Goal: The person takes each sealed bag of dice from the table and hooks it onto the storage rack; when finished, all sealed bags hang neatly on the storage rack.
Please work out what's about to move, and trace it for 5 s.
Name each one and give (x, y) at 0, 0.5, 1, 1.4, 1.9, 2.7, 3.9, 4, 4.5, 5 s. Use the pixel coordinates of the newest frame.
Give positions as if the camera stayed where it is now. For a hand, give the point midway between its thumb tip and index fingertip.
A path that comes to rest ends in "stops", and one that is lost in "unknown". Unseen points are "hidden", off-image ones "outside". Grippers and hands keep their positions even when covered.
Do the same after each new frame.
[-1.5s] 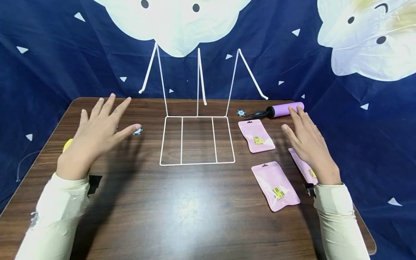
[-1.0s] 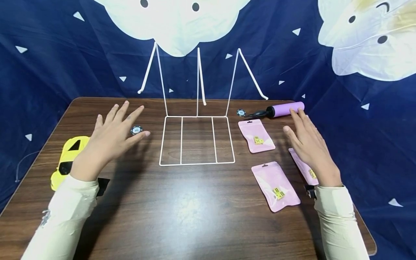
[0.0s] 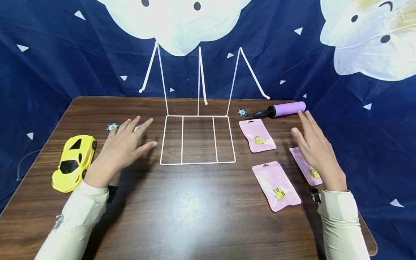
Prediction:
left hand: (148, 131) (150, 138) (153, 153) (154, 159) (157, 163) stops
right hand: (293, 119) (294, 120) (295, 122) (297, 124) (300, 130) (312, 136) (321, 156) (322, 159) (322, 162) (323, 165)

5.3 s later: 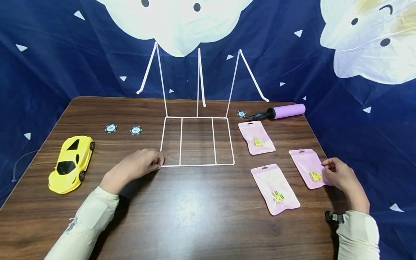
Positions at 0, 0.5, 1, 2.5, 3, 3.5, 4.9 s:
pink sealed bag of yellow dice: (309, 168) (310, 169) (311, 170) (312, 165) (315, 160) (317, 153) (315, 144)
right hand: (322, 168) (323, 170) (323, 171) (325, 164) (329, 159) (333, 154) (330, 147)

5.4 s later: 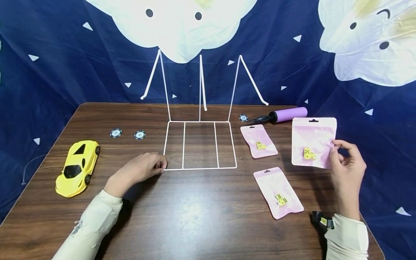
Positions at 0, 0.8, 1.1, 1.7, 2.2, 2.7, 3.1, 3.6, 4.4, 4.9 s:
pink sealed bag of yellow dice: (313, 143) (311, 143) (311, 141) (310, 141) (307, 141) (306, 139) (304, 138) (299, 138) (289, 139) (281, 137)
right hand: (330, 146) (327, 145) (328, 144) (327, 144) (324, 145) (322, 143) (319, 143) (314, 142) (304, 143) (295, 143)

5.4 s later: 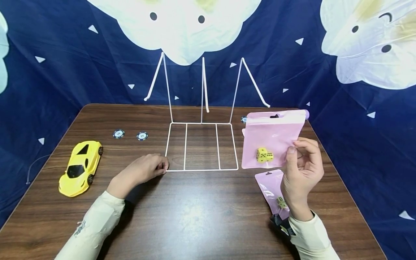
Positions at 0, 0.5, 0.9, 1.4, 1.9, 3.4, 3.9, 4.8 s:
pink sealed bag of yellow dice: (272, 139) (265, 139) (260, 138) (255, 134) (252, 133) (222, 140) (217, 141) (209, 142)
left hand: (158, 172) (159, 172) (159, 173) (159, 173) (159, 173) (158, 173) (152, 168) (137, 164)
right hand: (286, 144) (279, 142) (275, 140) (271, 137) (267, 136) (241, 141) (237, 141) (229, 143)

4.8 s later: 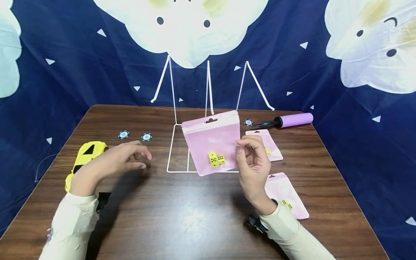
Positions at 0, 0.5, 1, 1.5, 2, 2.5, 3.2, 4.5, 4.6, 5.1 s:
pink sealed bag of yellow dice: (213, 143) (205, 143) (194, 142) (180, 142) (170, 139) (163, 134) (156, 129) (166, 110) stops
left hand: (142, 164) (136, 163) (130, 162) (130, 163) (129, 163) (114, 157) (105, 155) (111, 155) (112, 156) (115, 155)
right hand: (233, 145) (225, 144) (214, 144) (202, 143) (193, 139) (186, 134) (179, 130) (193, 128) (194, 128) (207, 130)

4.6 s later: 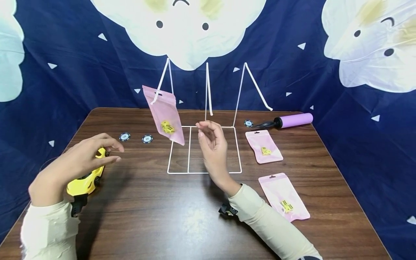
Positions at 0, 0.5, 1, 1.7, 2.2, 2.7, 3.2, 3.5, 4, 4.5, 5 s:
left hand: (112, 157) (116, 157) (120, 159) (135, 163) (147, 166) (158, 172) (162, 171) stops
right hand: (194, 129) (206, 131) (215, 135) (231, 137) (237, 140) (243, 141) (244, 141) (243, 143) (252, 145) (259, 151) (267, 157)

